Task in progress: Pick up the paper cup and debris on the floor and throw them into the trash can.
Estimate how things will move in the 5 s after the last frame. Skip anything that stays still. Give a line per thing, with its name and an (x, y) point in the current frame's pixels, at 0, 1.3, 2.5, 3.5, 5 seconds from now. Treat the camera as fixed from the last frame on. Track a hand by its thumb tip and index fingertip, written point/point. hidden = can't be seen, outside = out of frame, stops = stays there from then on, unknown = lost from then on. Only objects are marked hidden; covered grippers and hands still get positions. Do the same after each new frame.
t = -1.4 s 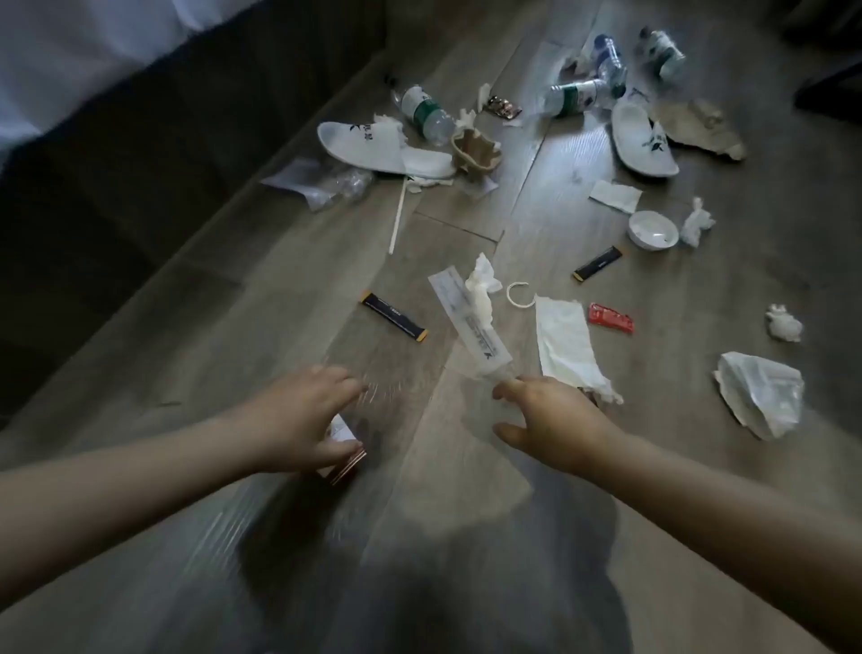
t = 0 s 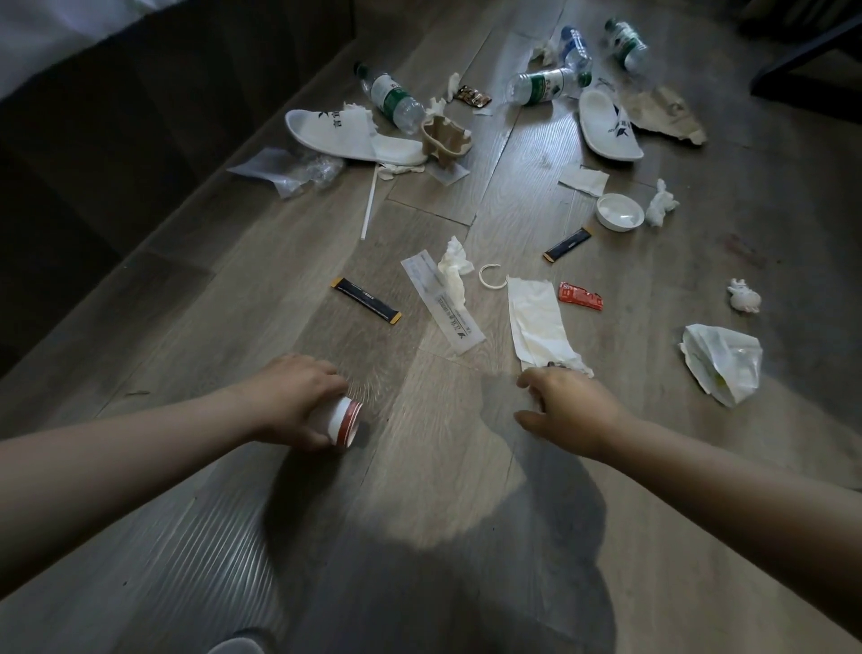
white paper cup with red band: (337, 421) (391, 331) (456, 302) stops
long white printed wrapper: (442, 302) (442, 302) (479, 316) stops
crumpled white tissue: (454, 270) (454, 270) (433, 254) (431, 259) (426, 258)
crumpled white paper bag: (723, 363) (723, 363) (723, 363) (693, 323) (621, 307)
left hand: (338, 438)/(349, 396) (382, 354)/(394, 320) (441, 328)/(451, 293) (451, 336)/(449, 300) (450, 334)/(447, 296)
right hand: (512, 408)/(516, 376) (548, 360)/(558, 342) (548, 356)/(581, 308) (621, 330)/(624, 313) (553, 307)/(561, 283)

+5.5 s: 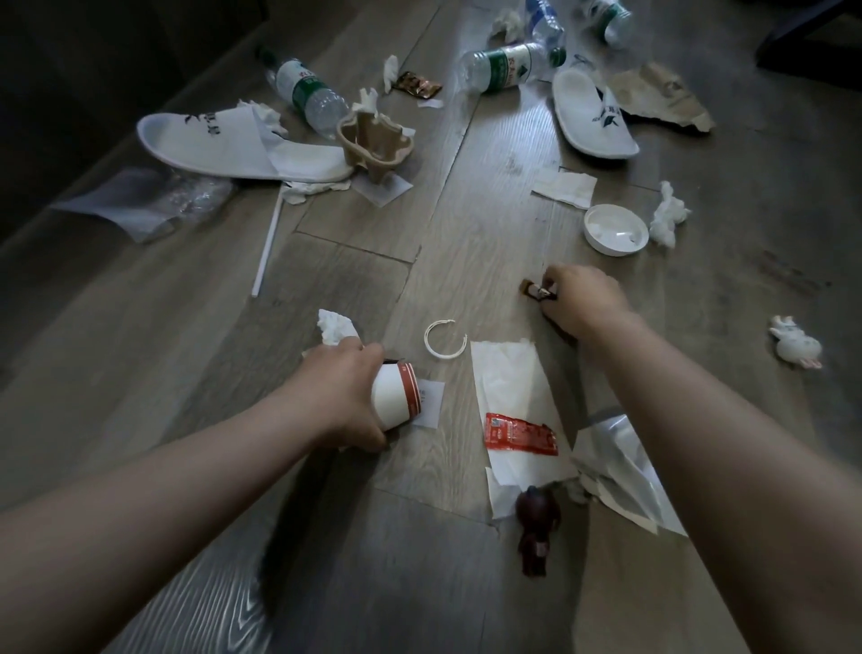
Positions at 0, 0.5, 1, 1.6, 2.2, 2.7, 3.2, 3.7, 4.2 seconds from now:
white paper cup with red band: (393, 394) (393, 394) (392, 394) (387, 403) (386, 400) (385, 399) (380, 417) hidden hidden
crumpled white tissue: (337, 326) (334, 328) (327, 334) (316, 348) (314, 347) (315, 347) hidden hidden hidden
long flat white napkin: (519, 402) (519, 402) (519, 402) (519, 402) (508, 381) (498, 376) (550, 397) hidden hidden
dark brown bear figurine: (536, 529) (536, 529) (536, 529) (528, 517) (524, 453) (555, 469) (593, 488) hidden hidden
red sauce packet: (521, 434) (521, 434) (521, 434) (521, 434) (504, 419) (508, 415) (558, 438) hidden hidden
black stick sachet with orange ends: (539, 290) (481, 374) (493, 391) (493, 391) (496, 383) (489, 388) (541, 404) hidden hidden
white plastic ring: (446, 338) (446, 338) (446, 338) (446, 338) (516, 388) (519, 384) (680, 440) hidden hidden
crumpled white paper bag: (622, 472) (622, 472) (622, 472) (679, 506) (628, 455) (613, 444) hidden hidden hidden
left hand: (378, 441)/(374, 379) (379, 443)/(372, 381) (381, 444)/(369, 384) (386, 463)/(368, 394) (394, 459)/(364, 392) (395, 458)/(366, 391) (401, 476)/(372, 418) unknown
right hand: (557, 295)/(550, 286) (468, 373)/(461, 337) (491, 393)/(493, 394) (498, 540)/(556, 390) (493, 447)/(524, 391) (522, 419)/(522, 408) (579, 449)/(565, 433) unknown

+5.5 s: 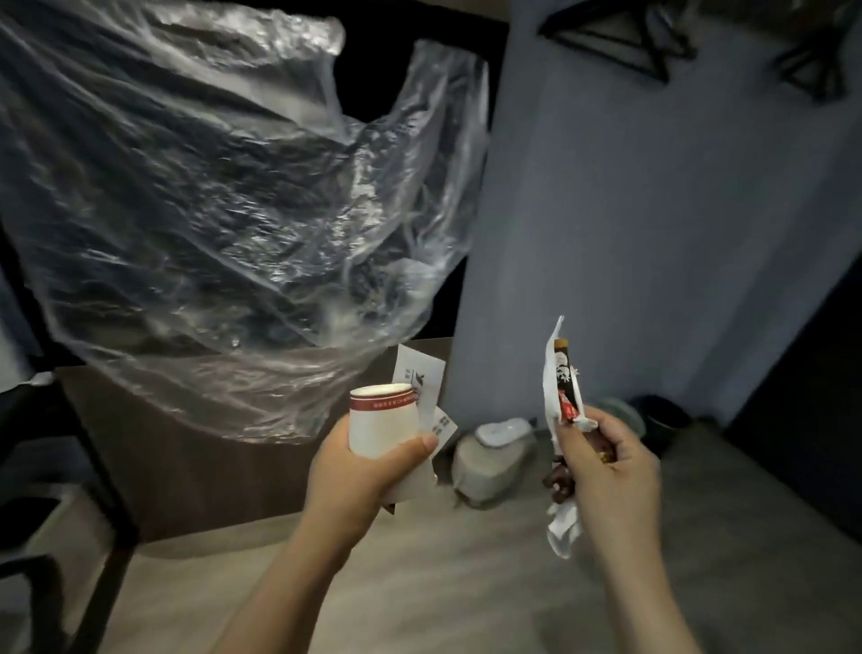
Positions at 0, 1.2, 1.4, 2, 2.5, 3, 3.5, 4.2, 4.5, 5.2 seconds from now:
white paper cup with red band: (387, 432) (647, 358) (658, 347) (670, 332) (647, 328) (622, 369) (601, 417) stops
black stick sachet with orange ends: (389, 507) (655, 366) (668, 355) (688, 337) hidden hidden hidden (602, 415) (602, 415) hidden
long white printed wrapper: (419, 382) (686, 325) (696, 316) (705, 306) (671, 307) (642, 352) (615, 402) (610, 419) (610, 419) hidden
long flat white napkin: (555, 384) (783, 329) (781, 321) (775, 302) (715, 300) (676, 339) (653, 378) (637, 398) (619, 401) (618, 392)
dark brown bear figurine: (568, 472) (778, 372) (778, 358) (781, 328) (726, 316) (690, 349) (665, 386) (649, 404) (625, 405) hidden
red sauce packet: (567, 407) (785, 344) (784, 333) (779, 310) (720, 305) (682, 341) (658, 379) (640, 398) hidden hidden
black stick sachet with orange ends: (563, 371) (788, 322) (786, 314) (779, 294) (718, 293) (679, 331) (653, 371) (637, 391) hidden hidden
white plastic ring: (585, 423) (795, 345) (793, 334) (788, 310) (727, 304) hidden hidden hidden hidden (614, 394)
crumpled white paper bag: (563, 529) (768, 389) (769, 373) (781, 338) (733, 323) (698, 354) (674, 391) (660, 409) (648, 403) (621, 391)
left hand: (432, 447)/(407, 423) (703, 325)/(683, 330) (714, 317)/(694, 319) (727, 306)/(709, 305) (689, 300)/(675, 304) (656, 337)/(646, 345) (627, 386)/(615, 394) (617, 407)/(613, 407) (608, 406)/(604, 407) (607, 388)/(602, 388)
right hand: (556, 425)/(553, 413) (780, 356)/(778, 345) (780, 344)/(778, 335) (775, 317)/(773, 312) (721, 310)/(717, 308) (684, 346)/(686, 346) (660, 383)/(660, 384) (643, 399)/(645, 401) (620, 403)/(622, 403) (626, 390)/(620, 390)

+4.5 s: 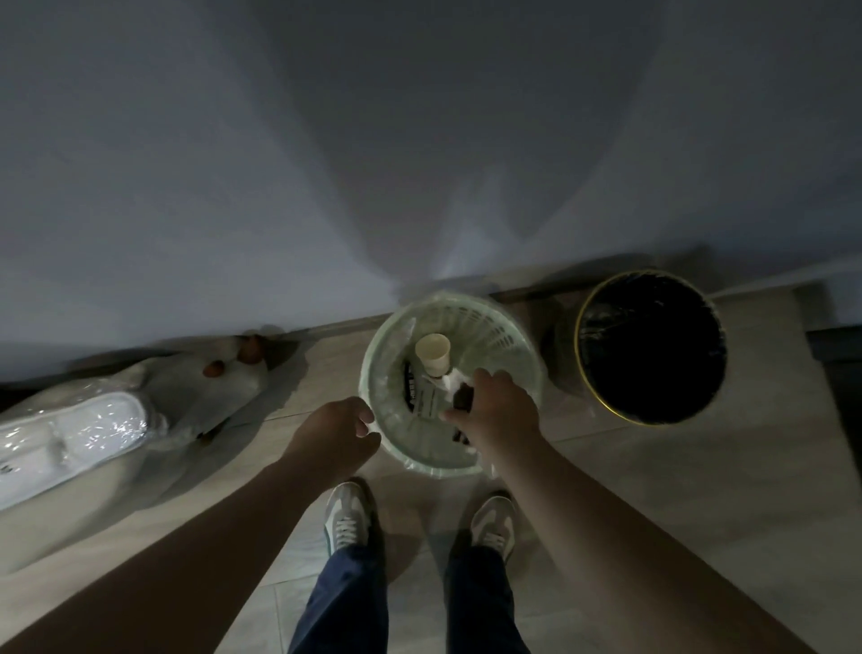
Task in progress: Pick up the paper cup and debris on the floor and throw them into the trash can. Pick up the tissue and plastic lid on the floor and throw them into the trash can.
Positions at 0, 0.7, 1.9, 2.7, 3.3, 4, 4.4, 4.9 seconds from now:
long flat white napkin: (457, 382) (414, 404) hidden hidden hidden hidden hidden hidden
crumpled white paper bag: (513, 474) (429, 400) hidden hidden hidden hidden hidden hidden
left hand: (375, 431)/(374, 417) (314, 440)/(318, 413) unknown
right hand: (441, 407)/(470, 381) (445, 412)/(442, 382) unknown

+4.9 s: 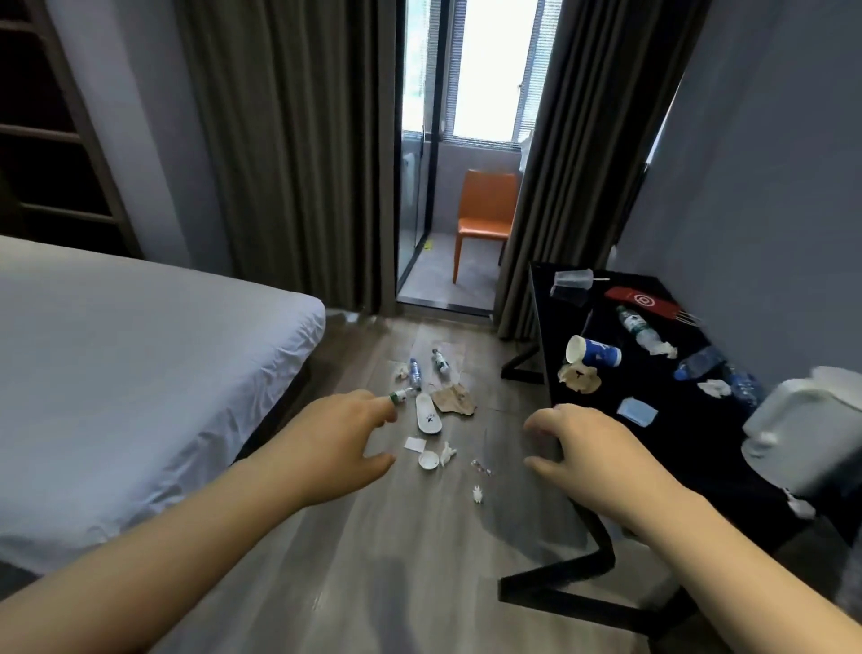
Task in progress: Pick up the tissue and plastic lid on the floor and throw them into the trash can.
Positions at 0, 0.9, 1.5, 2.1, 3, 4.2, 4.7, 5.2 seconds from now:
folded square white tissue: (415, 444) (415, 444) (415, 444) (415, 444) (415, 444) (429, 446) (434, 445) (448, 448)
small white figurine: (477, 495) (477, 495) (477, 495) (477, 495) (477, 495) (472, 478) (481, 467) (480, 467)
left hand: (401, 447)/(402, 417) (405, 331)/(407, 325) (440, 330)/(439, 329) (435, 396)/(434, 394) (429, 453)/(429, 447) (426, 445)/(423, 444) (432, 441)/(430, 441) (452, 457)/(444, 443)
right hand: (521, 453)/(516, 423) (463, 345)/(471, 344) (490, 339)/(491, 339) (477, 410)/(480, 411) (464, 464)/(467, 459) (468, 479)/(473, 465) (478, 469)/(482, 460) (471, 471)/(484, 460)

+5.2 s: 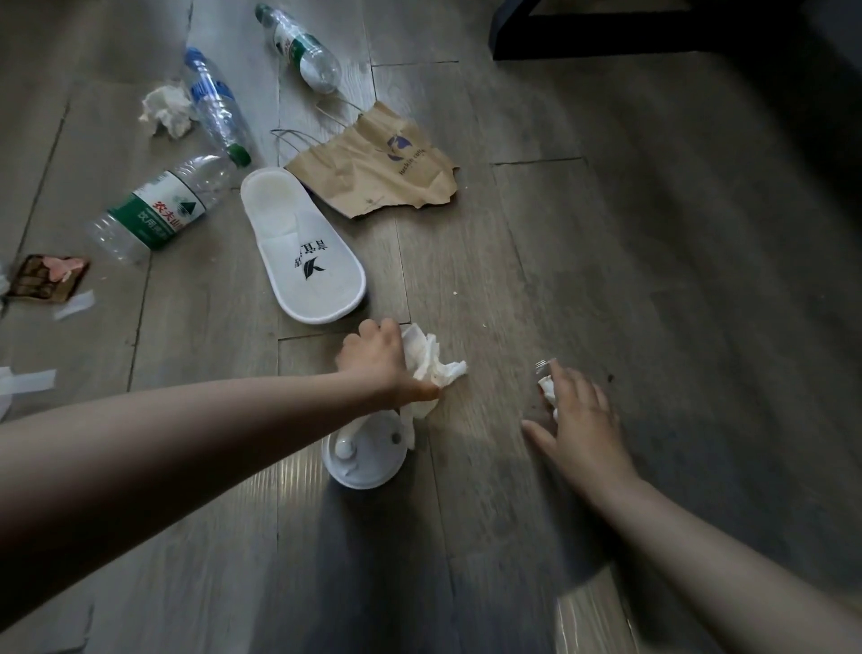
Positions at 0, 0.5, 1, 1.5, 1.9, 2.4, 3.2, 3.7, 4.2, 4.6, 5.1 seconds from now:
folded square white tissue: (411, 348) (338, 326) (215, 393) (155, 457) (43, 460) outside (52, 410) (30, 242) hidden hidden hidden
twisted stained white tissue: (428, 367) (350, 345) (230, 413) (187, 465) (84, 460) outside (91, 421) (101, 286) hidden hidden hidden
round plastic lid: (364, 448) (364, 448) (355, 442) (356, 443) (284, 444) (226, 432) (289, 384) (400, 276) hidden hidden hidden
small white figurine: (548, 388) (521, 406) (343, 441) hidden hidden hidden (241, 388) (377, 209) hidden hidden hidden
clear and red wrapper: (543, 369) (507, 396) (348, 427) (338, 440) (254, 446) (195, 444) (269, 387) (376, 247) hidden hidden hidden
brown cardboard cup holder: outside outside outside outside outside outside (109, 464) (142, 359) hidden hidden hidden
left hand: (441, 388)/(393, 336) (349, 352)/(331, 339) (235, 419)/(216, 398) (195, 480)/(144, 462) (84, 478)/(31, 478) outside (77, 415)/(57, 445) (65, 260)/(42, 288) unknown
right hand: (522, 416)/(555, 358) (506, 413)/(513, 366) (346, 449)/(344, 384) (323, 479)/(325, 395) (239, 498)/(232, 405) (172, 487)/(170, 390) (238, 427)/(253, 337) (313, 276)/(391, 193) unknown

